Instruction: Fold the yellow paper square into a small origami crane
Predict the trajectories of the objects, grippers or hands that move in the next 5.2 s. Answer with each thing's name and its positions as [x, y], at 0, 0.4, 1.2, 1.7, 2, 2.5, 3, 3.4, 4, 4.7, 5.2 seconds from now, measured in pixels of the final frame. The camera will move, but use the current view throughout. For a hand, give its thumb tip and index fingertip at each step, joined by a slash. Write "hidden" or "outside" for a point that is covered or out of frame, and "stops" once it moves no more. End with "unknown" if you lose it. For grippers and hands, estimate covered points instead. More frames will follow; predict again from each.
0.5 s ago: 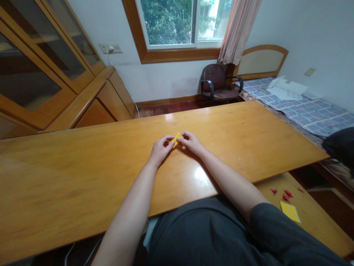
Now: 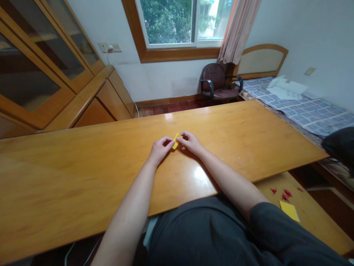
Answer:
left hand: [175, 142]/[174, 143] [175, 143]/[175, 144] [173, 141]/[172, 145] [174, 142]/[173, 146] [174, 143]/[173, 146] [174, 142]/[173, 145] [172, 141]/[172, 138] [173, 141]/[172, 137] [173, 141]/[170, 135] [173, 141]/[173, 139] [174, 142]/[173, 139]

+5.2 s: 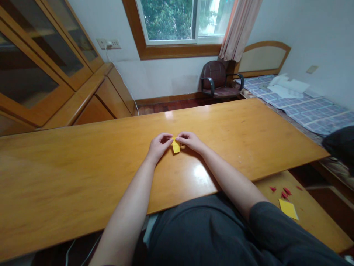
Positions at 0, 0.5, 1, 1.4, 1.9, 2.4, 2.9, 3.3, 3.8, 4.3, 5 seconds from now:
yellow origami paper: [176, 146] [176, 146] [176, 145] [175, 144] [176, 144] [176, 143] [174, 141] [174, 140] [173, 139] [176, 136] [176, 137]

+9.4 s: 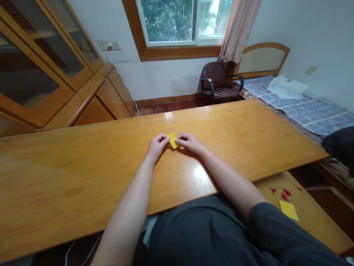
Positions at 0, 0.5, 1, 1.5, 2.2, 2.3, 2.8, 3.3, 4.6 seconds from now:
right hand: [176, 141]/[176, 143] [176, 141]/[177, 143] [176, 142]/[176, 143] [178, 140]/[178, 141] [176, 139]/[177, 140] [176, 140]/[177, 141] [178, 137]/[179, 139] [181, 134]/[181, 136] [180, 135]/[180, 136]

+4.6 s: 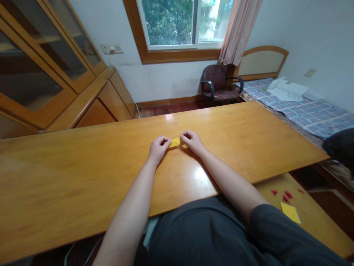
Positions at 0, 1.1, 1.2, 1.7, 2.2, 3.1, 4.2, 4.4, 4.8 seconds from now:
left hand: [170, 141]/[170, 144] [170, 139]/[170, 139] [172, 141]/[173, 142] [174, 143]/[174, 146] [166, 138]/[166, 141] [176, 144]/[175, 136] [170, 138]/[173, 140] stops
right hand: [181, 137]/[181, 138] [181, 138]/[181, 139] [180, 138]/[180, 140] [178, 142]/[178, 143] [181, 136]/[181, 138] [180, 137]/[181, 141] [178, 140]/[178, 142] [177, 143]/[177, 144] [178, 140]/[178, 137]

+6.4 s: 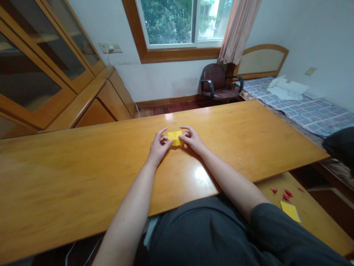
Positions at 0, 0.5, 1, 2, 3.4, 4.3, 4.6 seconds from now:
left hand: [172, 142]/[167, 129] [171, 139]/[169, 135] [171, 140]/[170, 136] [173, 140]/[171, 137] [173, 141]/[172, 137] [172, 140]/[174, 140] [172, 140]/[173, 140]
right hand: [180, 137]/[180, 129] [178, 140]/[176, 129] [177, 140]/[176, 136] [178, 138]/[177, 137] [177, 140]/[176, 140] stops

